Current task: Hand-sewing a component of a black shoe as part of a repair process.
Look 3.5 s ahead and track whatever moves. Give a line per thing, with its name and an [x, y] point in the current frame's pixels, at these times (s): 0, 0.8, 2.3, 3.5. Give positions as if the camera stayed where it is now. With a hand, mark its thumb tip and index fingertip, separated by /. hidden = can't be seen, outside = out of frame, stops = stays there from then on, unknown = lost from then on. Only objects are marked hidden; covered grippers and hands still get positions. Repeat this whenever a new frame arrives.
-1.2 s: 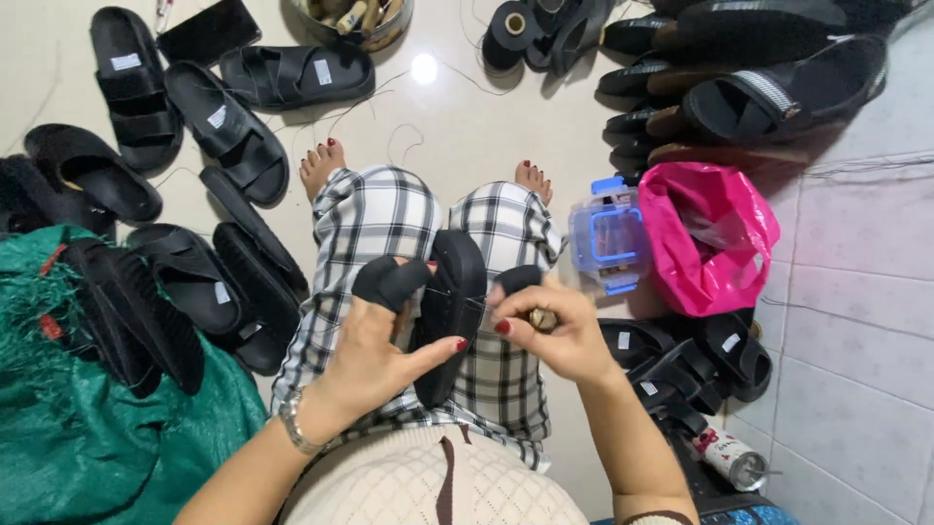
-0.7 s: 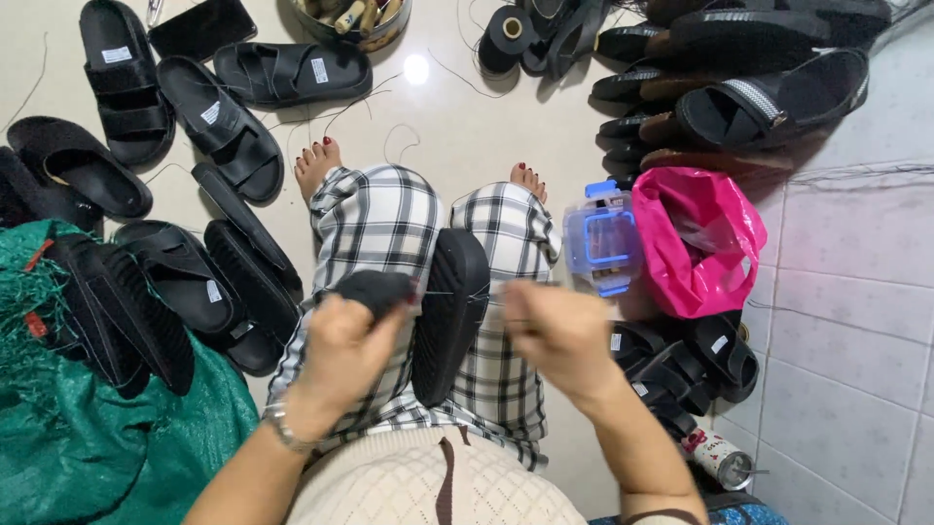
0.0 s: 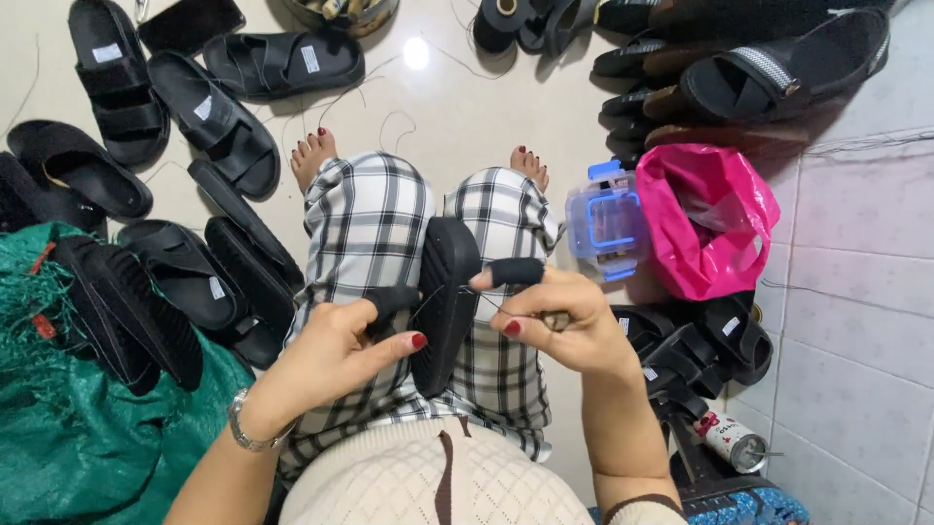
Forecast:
wooden-handled sewing awl: [546, 318] [531, 316] [471, 295] [467, 293]
black sewing thread: [479, 295] [469, 318] hidden [431, 291]
left hand: [409, 338]/[374, 349] [406, 384]/[439, 356] [441, 327]/[436, 240] [412, 312]/[420, 298]
right hand: [505, 318]/[495, 321] [485, 321]/[481, 327] [511, 321]/[472, 282] [483, 305]/[468, 294]

